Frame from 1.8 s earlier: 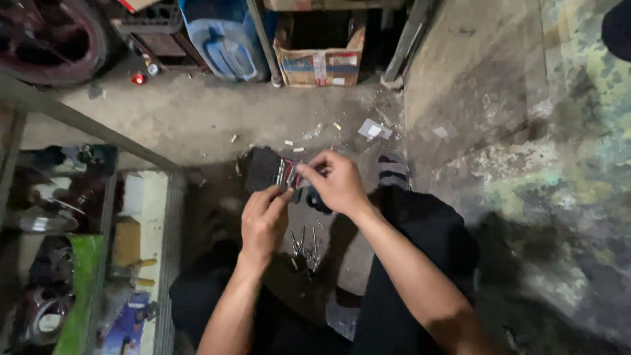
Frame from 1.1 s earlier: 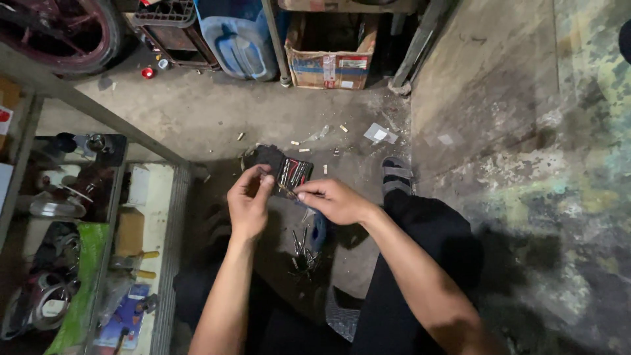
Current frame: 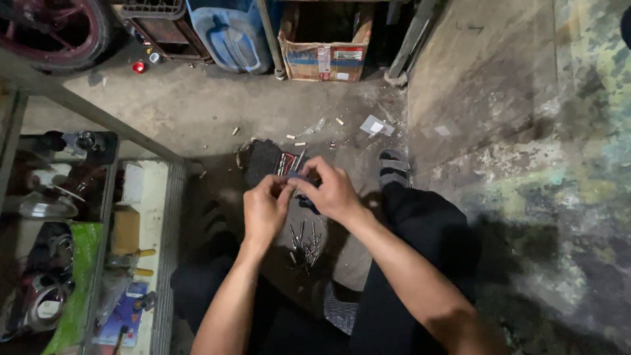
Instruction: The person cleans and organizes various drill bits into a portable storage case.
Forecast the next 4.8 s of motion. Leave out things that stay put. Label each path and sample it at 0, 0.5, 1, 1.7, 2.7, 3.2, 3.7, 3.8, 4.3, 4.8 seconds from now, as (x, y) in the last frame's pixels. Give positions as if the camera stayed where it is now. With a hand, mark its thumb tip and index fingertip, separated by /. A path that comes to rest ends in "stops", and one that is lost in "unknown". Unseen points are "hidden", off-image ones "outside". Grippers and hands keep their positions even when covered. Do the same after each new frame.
gold-colored twist drill bit: (293, 176) (301, 176) (301, 177) (309, 185) (307, 196) (306, 202) (296, 197) (293, 195) (292, 201) (294, 204)
dark blue cloth: (307, 195) (320, 200) (321, 194) (336, 188) (342, 222) (322, 202) (323, 228) (324, 221) (305, 221) (319, 234)
left hand: (292, 183)/(286, 181) (298, 189)/(291, 186) (295, 186)/(299, 190) (301, 192)/(304, 199) (320, 212)/(320, 211) (304, 198)/(304, 207) (292, 187)/(293, 204) (286, 182)/(288, 202) (287, 184)/(286, 199) (282, 200)/(283, 199)
right hand: (295, 178)/(306, 169) (313, 156)/(327, 156) (315, 163)/(327, 159) (325, 155)/(342, 155) (313, 169)/(329, 170) (316, 209)/(315, 195) (307, 211)/(310, 199) (310, 210)/(313, 199) (302, 212)/(305, 204) (310, 211)/(315, 225)

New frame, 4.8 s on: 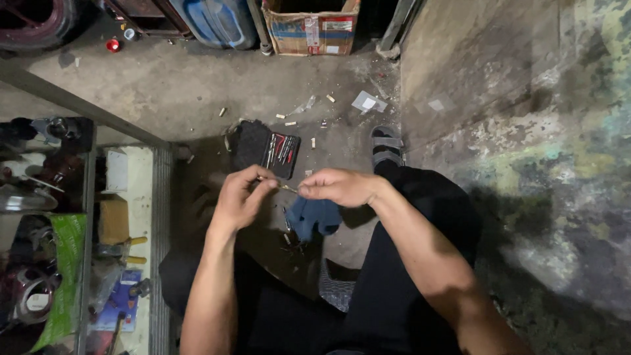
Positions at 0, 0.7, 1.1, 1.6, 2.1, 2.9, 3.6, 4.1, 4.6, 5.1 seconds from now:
gold-colored twist drill bit: (285, 186) (272, 177) (280, 172) (246, 161) (274, 166) (265, 164) (259, 157) (288, 167) (289, 162) (246, 134)
dark blue cloth: (313, 216) (303, 211) (296, 207) (297, 204) (282, 180) (287, 194) (290, 181) (306, 149) (299, 144) (395, 113)
left hand: (273, 182)/(274, 181) (266, 176)/(263, 163) (282, 176)/(286, 165) (238, 156)/(239, 145) (264, 161)/(266, 153) (260, 160)/(259, 153) (260, 161)/(272, 159) (288, 175)/(296, 178) (280, 184)/(284, 179) (249, 151)/(249, 149)
right hand: (302, 193)/(308, 207) (294, 190)/(287, 197) (296, 182)/(287, 195) (294, 178)/(287, 191) (297, 166)/(291, 165) (286, 180)/(287, 183) (287, 183)/(289, 167) (310, 147)/(307, 141) (308, 141)/(319, 133) (436, 104)/(444, 97)

